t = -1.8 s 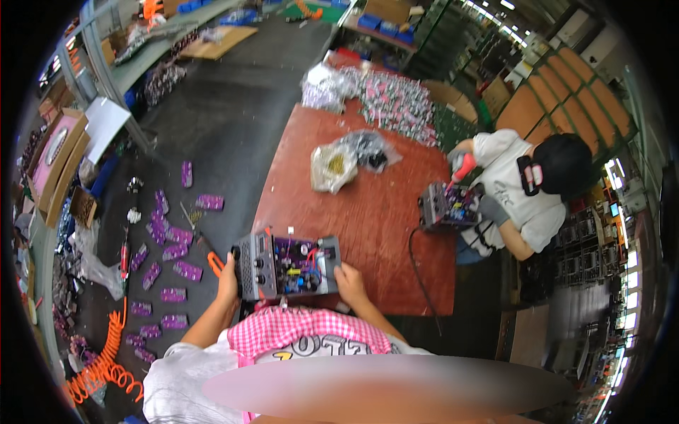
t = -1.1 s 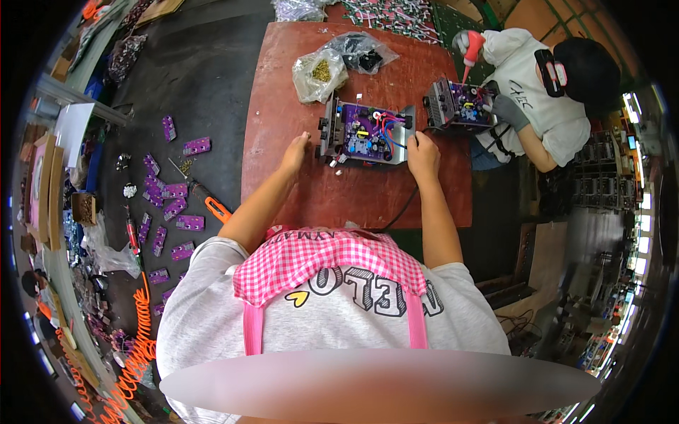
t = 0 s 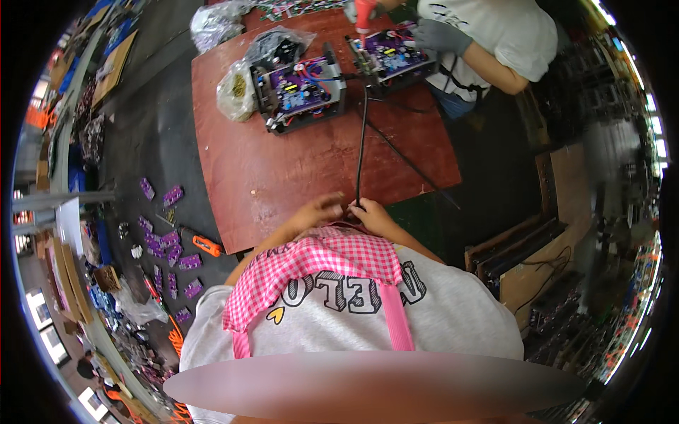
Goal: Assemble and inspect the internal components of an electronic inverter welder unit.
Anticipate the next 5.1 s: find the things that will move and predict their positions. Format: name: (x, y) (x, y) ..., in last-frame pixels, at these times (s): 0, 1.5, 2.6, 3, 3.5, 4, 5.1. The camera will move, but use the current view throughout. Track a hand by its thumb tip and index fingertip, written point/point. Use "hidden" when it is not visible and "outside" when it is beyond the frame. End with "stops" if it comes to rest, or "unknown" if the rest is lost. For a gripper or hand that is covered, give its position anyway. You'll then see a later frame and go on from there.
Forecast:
gray open welder unit with purple main board: hidden (543, 324) (543, 324) (540, 326) (534, 326) (524, 273) (479, 248)
left hand: (338, 203)/(342, 198) (382, 194)/(394, 178) (477, 200)/(468, 194) (521, 194)/(514, 183) (468, 256)/(461, 246) (491, 234)/(486, 248) (411, 272)/(436, 229)
right hand: (350, 205)/(350, 205) (428, 274)/(426, 274) (525, 315)/(525, 319) (538, 316)/(537, 317) (533, 333)/(531, 334) (537, 294)/(538, 294) (551, 271)/(554, 272)

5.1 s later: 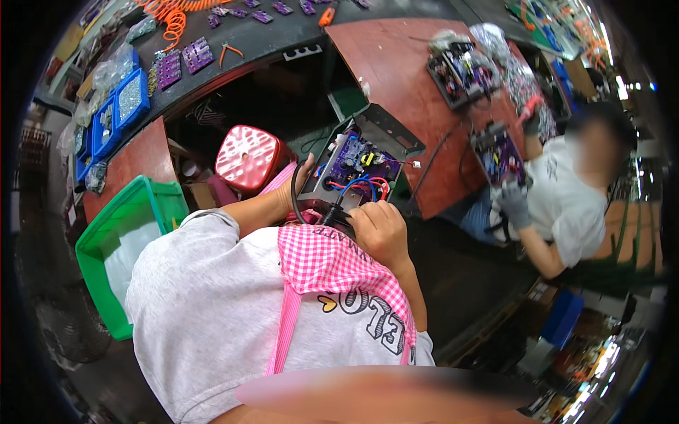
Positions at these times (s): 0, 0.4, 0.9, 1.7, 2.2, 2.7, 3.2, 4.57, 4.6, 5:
gray open welder unit with purple main board: (359, 167) (374, 143) (355, 139) (367, 113) (369, 110) (371, 104) (366, 92) stops
small purple circuit board: hidden (361, 36) (361, 36) (361, 36) (363, 45) (357, 34) (378, 77) (385, 76) stops
left hand: (317, 151)/(345, 169) (341, 124)/(359, 141) (320, 125)/(316, 125) (300, 116)/(297, 120) (358, 50)/(370, 43) (358, 31)/(358, 31) (371, 74)/(376, 77) (329, 53)/(323, 40) (322, 53)/(313, 40) (323, 48)/(322, 41)
right hand: (352, 219)/(356, 216) (376, 171)/(377, 169) (342, 155)/(345, 155) (348, 134)/(350, 129) (347, 125)/(352, 124) (351, 116)/(356, 116) (379, 101)/(387, 99) (390, 108)/(397, 107) (389, 108)/(396, 106) (359, 82)/(364, 79)

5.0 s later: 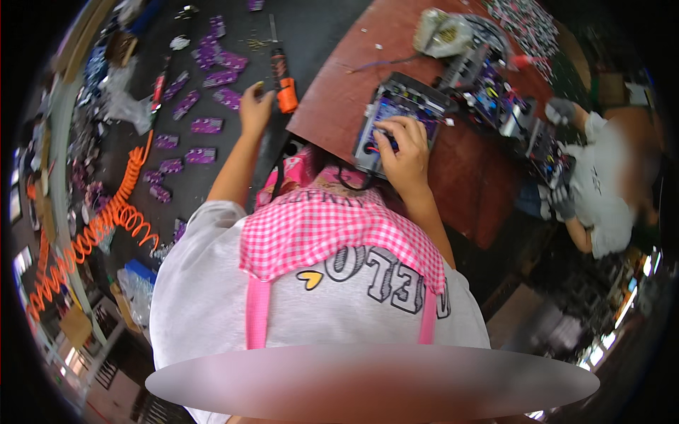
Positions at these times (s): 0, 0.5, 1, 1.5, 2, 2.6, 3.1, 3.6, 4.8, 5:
orange and black electric screwdriver: (283, 85) (258, 92) (423, 116) (528, 254) (533, 257) (535, 269) (520, 261) (448, 251) (416, 217) (414, 216)
left hand: (271, 91)/(259, 83) (268, 91)/(253, 89) (359, 141)/(364, 118) (430, 14)/(430, 13) (426, 20)/(425, 18) (429, 15)/(423, 11) outside/(438, 6) (402, 53)/(405, 55) (399, 70)/(401, 70) (400, 71)/(402, 70)
right hand: (382, 132)/(384, 123) (376, 147)/(378, 139) (364, 119)/(373, 95) (464, 224)/(443, 182) (444, 237)/(439, 190) (446, 239)/(433, 195) (450, 221)/(464, 192) (446, 232)/(430, 194) (427, 249)/(429, 218) (425, 248)/(427, 217)

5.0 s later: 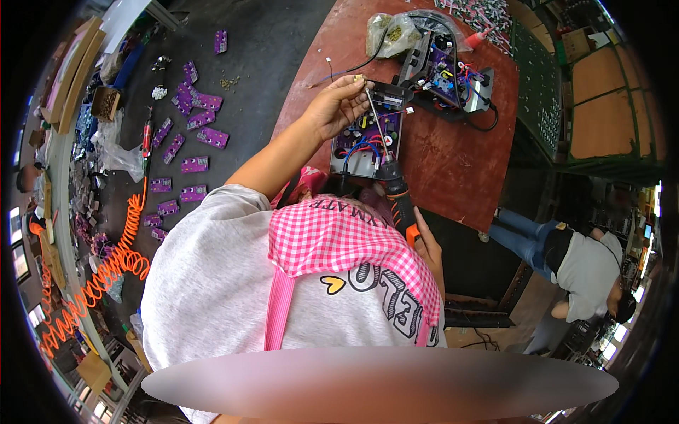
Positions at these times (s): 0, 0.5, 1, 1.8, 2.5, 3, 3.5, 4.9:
orange and black electric screwdriver: (400, 204) (398, 201) (398, 201) (411, 205) (417, 206) (417, 202) (416, 200) (408, 201)
left hand: (359, 79)/(362, 77) (360, 81)/(365, 77) (361, 84)/(365, 79) (366, 98)/(365, 86) (374, 88)/(373, 82) unknown

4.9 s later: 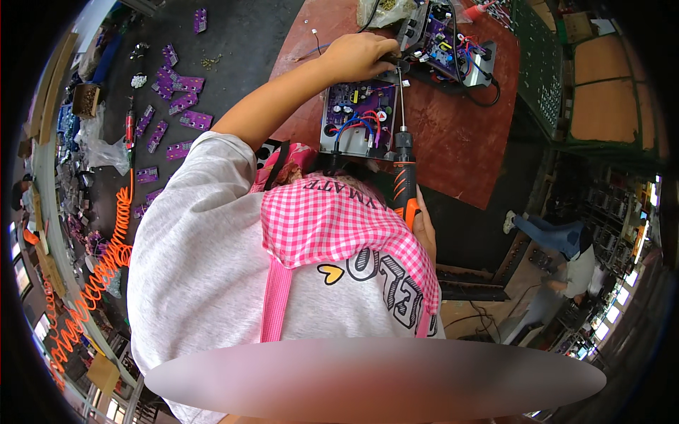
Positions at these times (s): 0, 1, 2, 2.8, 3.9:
gray open welder unit with purple main board: (360, 113) (360, 113) (366, 111) (373, 117) (364, 112)
orange and black electric screwdriver: (404, 180) (409, 177) (415, 197) (411, 203) (424, 208)
left hand: (390, 64)/(393, 55) (379, 71)/(380, 60) (363, 80)/(378, 59) (381, 89)/(389, 74) (414, 67)/(418, 74)
right hand: (425, 207)/(417, 188) (411, 202)/(422, 181) (419, 216)/(430, 200) (414, 222)/(425, 207) (432, 245)/(441, 214)

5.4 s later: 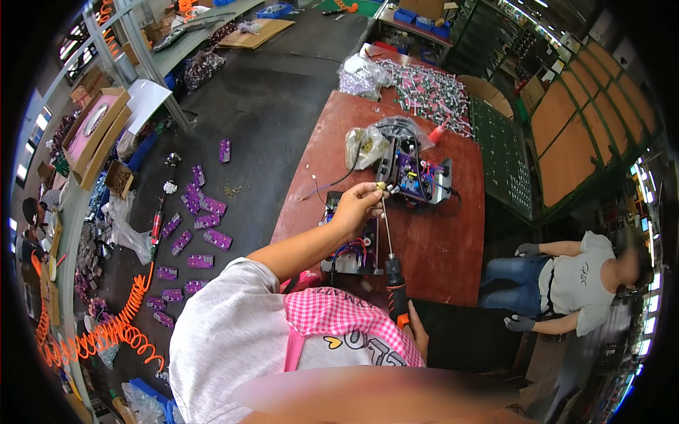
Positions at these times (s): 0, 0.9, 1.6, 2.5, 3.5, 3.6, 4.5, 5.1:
left hand: (381, 190)/(384, 185) (373, 187)/(378, 182) (369, 188)/(373, 184) (351, 204)/(352, 200) stops

